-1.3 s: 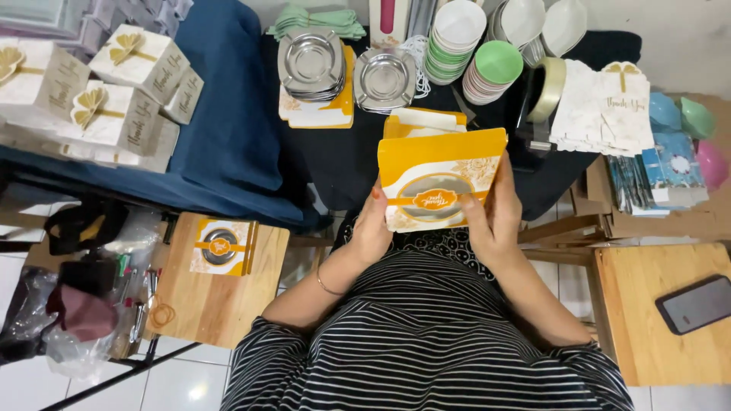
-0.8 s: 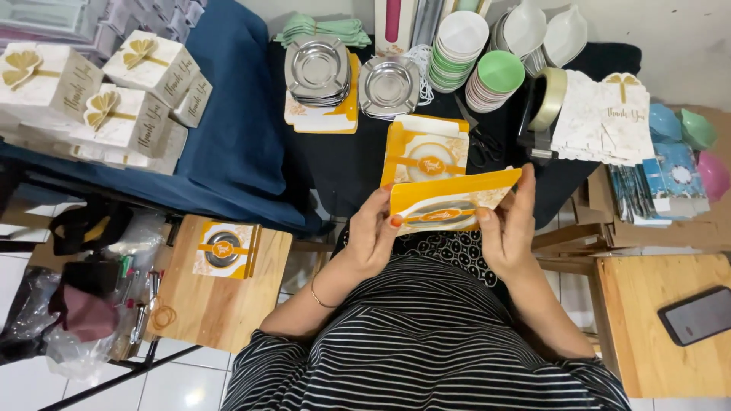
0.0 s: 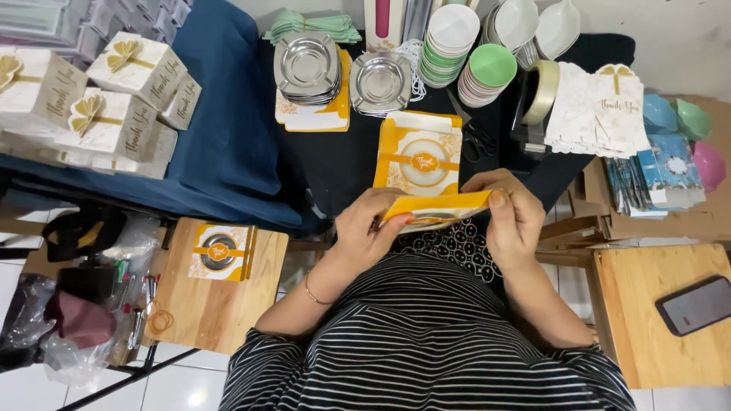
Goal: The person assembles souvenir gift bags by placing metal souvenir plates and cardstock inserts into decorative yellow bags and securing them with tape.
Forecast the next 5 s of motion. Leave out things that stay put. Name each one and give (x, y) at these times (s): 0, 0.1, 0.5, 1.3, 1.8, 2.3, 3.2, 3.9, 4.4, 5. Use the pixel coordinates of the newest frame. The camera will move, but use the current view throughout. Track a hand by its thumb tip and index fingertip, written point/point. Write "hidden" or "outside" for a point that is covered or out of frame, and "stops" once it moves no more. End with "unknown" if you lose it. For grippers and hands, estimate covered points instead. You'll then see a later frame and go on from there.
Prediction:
yellow and white souvenir box with round window: (436, 210) (435, 211) (427, 217) (436, 207) (423, 190) (421, 183) (420, 178) (421, 172) (423, 174) (433, 177)
left hand: (413, 215)/(403, 203) (415, 215)/(404, 205) (392, 195)/(392, 204) (419, 217)/(415, 199) (420, 213)/(425, 210) (417, 207)/(422, 199) (399, 199)/(399, 167) (391, 203)/(390, 181) (390, 208)/(389, 186) (411, 233)/(409, 196)
right hand: (502, 190)/(478, 207) (497, 192)/(476, 208) (467, 206)/(463, 188) (466, 214)/(468, 194) (475, 203)/(465, 196) (466, 194)/(456, 192) (454, 194)/(454, 187) (436, 207)/(439, 195) (428, 212)/(429, 200) (434, 219)/(435, 209)

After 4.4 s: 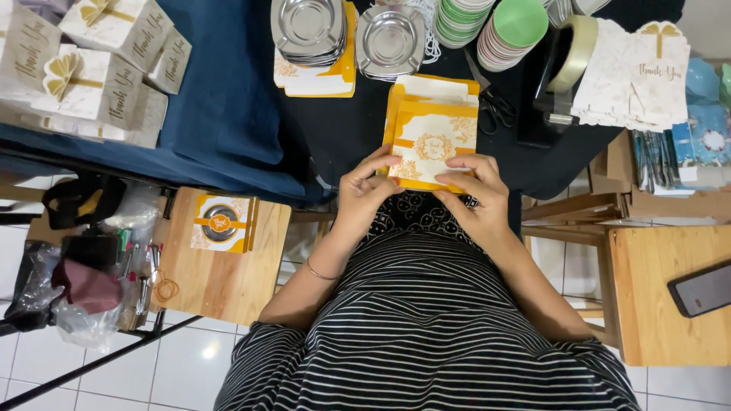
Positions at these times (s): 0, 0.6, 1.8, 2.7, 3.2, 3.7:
yellow and white souvenir box with round window: (433, 146) (445, 151) (440, 155) (435, 144) (445, 159) (419, 150)
left hand: (396, 183)/(395, 159) (418, 211)/(417, 171) (407, 203)/(403, 181) (398, 196)/(402, 160) (404, 195)/(407, 165) (363, 169)/(375, 156)
right hand: (437, 188)/(438, 176) (444, 197)/(445, 186) (459, 204)/(468, 182) (462, 200)/(460, 190) (468, 184)/(480, 155) (488, 164)/(488, 133)

